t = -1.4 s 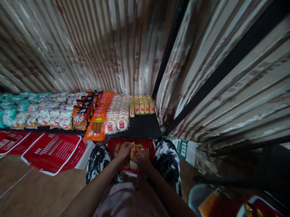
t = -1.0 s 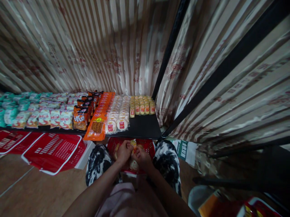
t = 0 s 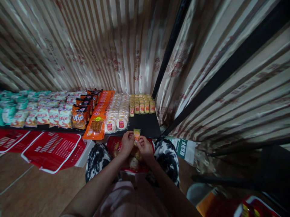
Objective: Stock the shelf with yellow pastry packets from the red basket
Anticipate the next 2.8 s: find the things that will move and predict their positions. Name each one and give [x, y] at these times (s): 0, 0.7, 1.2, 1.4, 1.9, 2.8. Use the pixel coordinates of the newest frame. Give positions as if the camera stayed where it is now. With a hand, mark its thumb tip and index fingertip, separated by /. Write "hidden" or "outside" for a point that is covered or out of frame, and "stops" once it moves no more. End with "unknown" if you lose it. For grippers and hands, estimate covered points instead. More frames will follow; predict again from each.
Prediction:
yellow pastry packet with red label: [137, 136] [138, 126] [140, 122] [139, 120] [139, 114] [138, 111]
left hand: [132, 136]/[134, 134] [134, 131]/[136, 127] [135, 128]/[136, 122] [135, 125]/[136, 119] [136, 118]/[137, 116] [138, 116]/[139, 114]
right hand: [136, 141]/[138, 139] [140, 132]/[140, 129] [141, 127]/[141, 124] [141, 125]/[140, 122] [140, 120]/[140, 116] [140, 117]/[140, 111]

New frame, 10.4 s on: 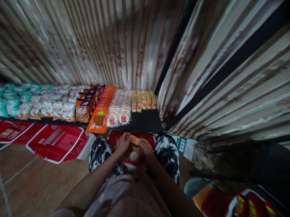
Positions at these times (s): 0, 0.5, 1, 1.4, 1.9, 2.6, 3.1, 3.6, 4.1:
yellow pastry packet with red label: [135, 140] [140, 135] [144, 124] [145, 117] [146, 113] [145, 109] stops
left hand: [130, 137]/[130, 136] [137, 141]/[138, 137] [141, 129]/[141, 126] [143, 123]/[144, 118] [145, 117]/[146, 114] [145, 113]/[146, 110] stops

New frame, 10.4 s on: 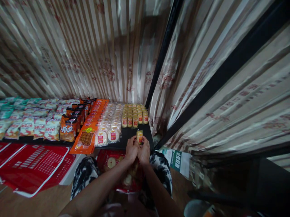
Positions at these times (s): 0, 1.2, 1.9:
yellow pastry packet with red label: [140, 136] [143, 124] [141, 122]
left hand: [136, 142]/[137, 137] [140, 129]/[142, 127] [139, 128]/[141, 126]
right hand: [139, 142]/[141, 136] [143, 129]/[144, 125] [142, 127]/[142, 122]

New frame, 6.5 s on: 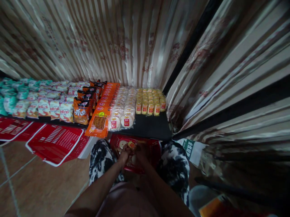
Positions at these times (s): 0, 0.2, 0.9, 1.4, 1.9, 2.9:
yellow pastry packet with red label: [131, 145] [130, 147] [134, 151] [137, 151] [141, 145] [154, 130]
left hand: [132, 150]/[129, 143] [131, 152]/[127, 143] [132, 154]/[131, 150] [139, 153]/[134, 151] [143, 148]/[138, 146] [150, 136]/[151, 132]

